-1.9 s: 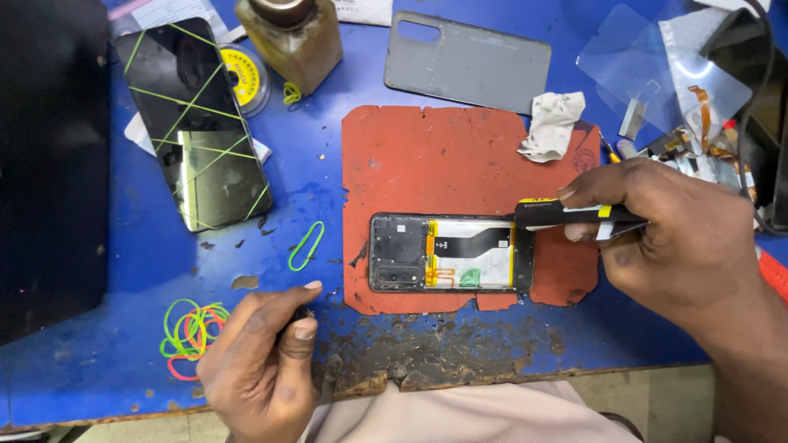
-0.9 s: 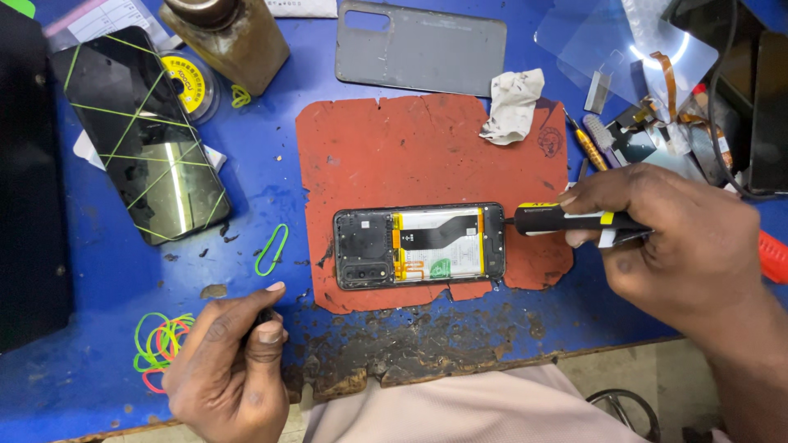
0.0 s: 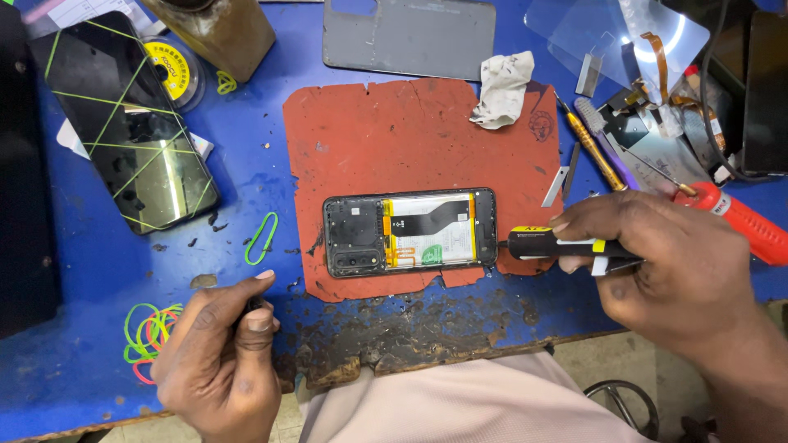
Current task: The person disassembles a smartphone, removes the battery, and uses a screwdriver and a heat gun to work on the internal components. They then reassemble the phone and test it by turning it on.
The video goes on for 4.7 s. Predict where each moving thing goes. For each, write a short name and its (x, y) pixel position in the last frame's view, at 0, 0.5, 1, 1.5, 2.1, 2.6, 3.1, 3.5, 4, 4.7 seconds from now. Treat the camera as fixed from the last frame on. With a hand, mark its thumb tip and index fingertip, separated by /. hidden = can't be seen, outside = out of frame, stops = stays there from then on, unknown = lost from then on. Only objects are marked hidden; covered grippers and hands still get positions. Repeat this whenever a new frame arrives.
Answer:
black and white glue tube: (566, 245) (562, 261) (536, 259) (512, 258) (479, 256) (453, 256) (430, 252) (414, 250) (415, 228) (417, 173)
black glue tube cap: (257, 305) (257, 305) (259, 303) (262, 302) (264, 304) (266, 305) (256, 306) (250, 318) (248, 322) (249, 313)
left hand: (268, 294)/(255, 274) (270, 293)/(257, 273) (270, 295)/(257, 268) (271, 295)/(257, 265) (276, 299)/(262, 267) (277, 301)/(262, 267) (273, 299)/(254, 269) (278, 306)/(259, 296) stops
right hand: (574, 248)/(584, 233) (559, 268)/(577, 251) (540, 261)/(543, 245) (505, 260)/(513, 243) (470, 258)/(469, 244) (437, 258)/(439, 246) (413, 256)/(410, 245) (398, 250)/(388, 248) (393, 228)/(384, 214) (386, 176)/(387, 160)

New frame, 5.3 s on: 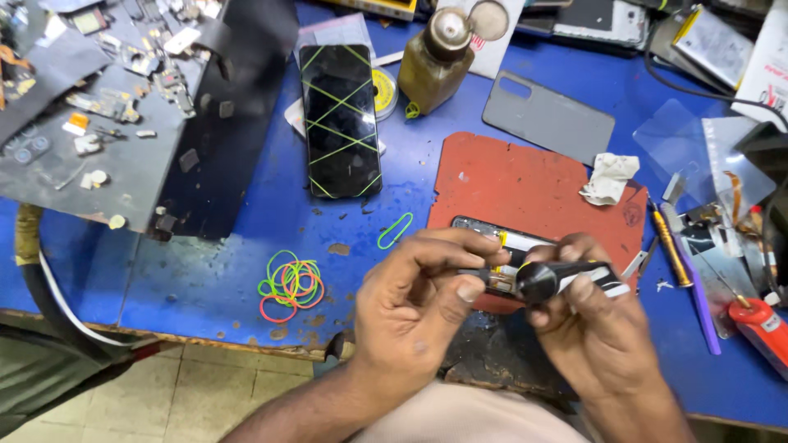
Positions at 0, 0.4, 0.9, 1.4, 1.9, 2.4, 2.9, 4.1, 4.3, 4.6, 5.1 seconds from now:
smartphone under repair: (507, 249) (507, 249) (507, 249) (507, 249) (507, 249) (507, 249) (507, 249) (505, 264) stops
phone back cover, blue with grey inside: (548, 118) (548, 118) (548, 118) (548, 118) (568, 96) (523, 194) (500, 379) (507, 259) (507, 261) stops
black and white glue tube: (566, 278) (562, 279) (559, 280) (541, 300) (352, 234) (360, 222) stops
black glue tube cap: (474, 276) (505, 294) (506, 291) (467, 323) (361, 273) (285, 238) stops
left hand: (472, 283)/(473, 265) (494, 295)/(491, 277) (494, 289)/(491, 276) (504, 338)/(490, 283) (335, 258)/(312, 232) (603, 354)/(634, 280) (393, 119)/(454, 28) (444, 284)/(453, 262) (446, 284)/(451, 266) (453, 285)/(450, 276) (479, 293)/(478, 273)
right hand: (585, 276)/(572, 257) (580, 276)/(562, 256) (578, 278)/(560, 258) (560, 302)/(545, 256) (579, 121)/(603, 76) (548, 234)/(479, 210) (596, 383)/(506, 351) (515, 313)/(494, 268) (519, 319)/(503, 275) (533, 323)/(521, 286) (562, 327)/(556, 304)

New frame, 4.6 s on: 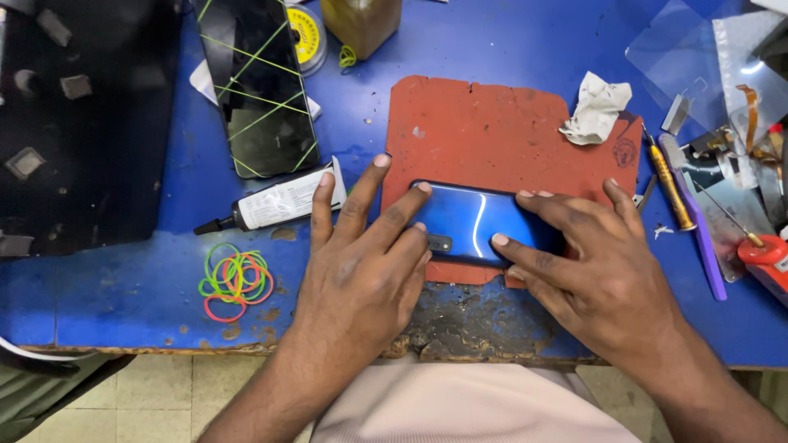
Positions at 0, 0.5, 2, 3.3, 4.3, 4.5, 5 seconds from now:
smartphone under repair: (485, 229) (483, 230) (486, 232) (484, 230) (483, 236) (488, 232) (487, 273)
phone back cover, blue with grey inside: (485, 225) (492, 228) (519, 228) (493, 231) (487, 233) (492, 236) (499, 277)
left hand: (420, 256)/(415, 246) (449, 262)/(445, 240) (500, 275)/(496, 235) (468, 271)/(470, 184) (444, 273)/(444, 192) (446, 280)/(457, 202) (452, 311)/(454, 252)
right hand: (516, 286)/(498, 247) (548, 287)/(540, 262) (546, 287)/(555, 258) (535, 280)/(541, 228) (540, 259)/(520, 215) (522, 285)/(522, 220) (525, 317)/(529, 258)

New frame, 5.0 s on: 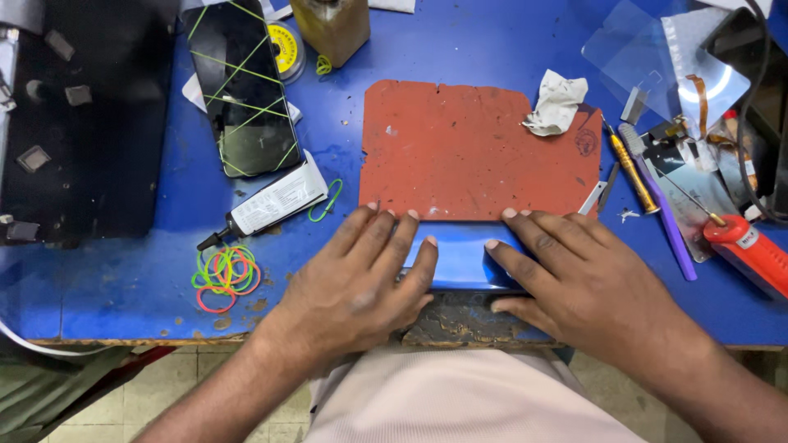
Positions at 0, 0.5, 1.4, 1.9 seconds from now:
smartphone under repair: (461, 260) (458, 217) (466, 220) (453, 214)
left hand: (429, 297)/(427, 240) (422, 217)/(409, 160) (378, 180)/(446, 171) (378, 210)/(496, 185)
right hand: (500, 301)/(501, 244) (504, 258)/(494, 233) (491, 272)/(541, 174) (522, 266)/(581, 189)

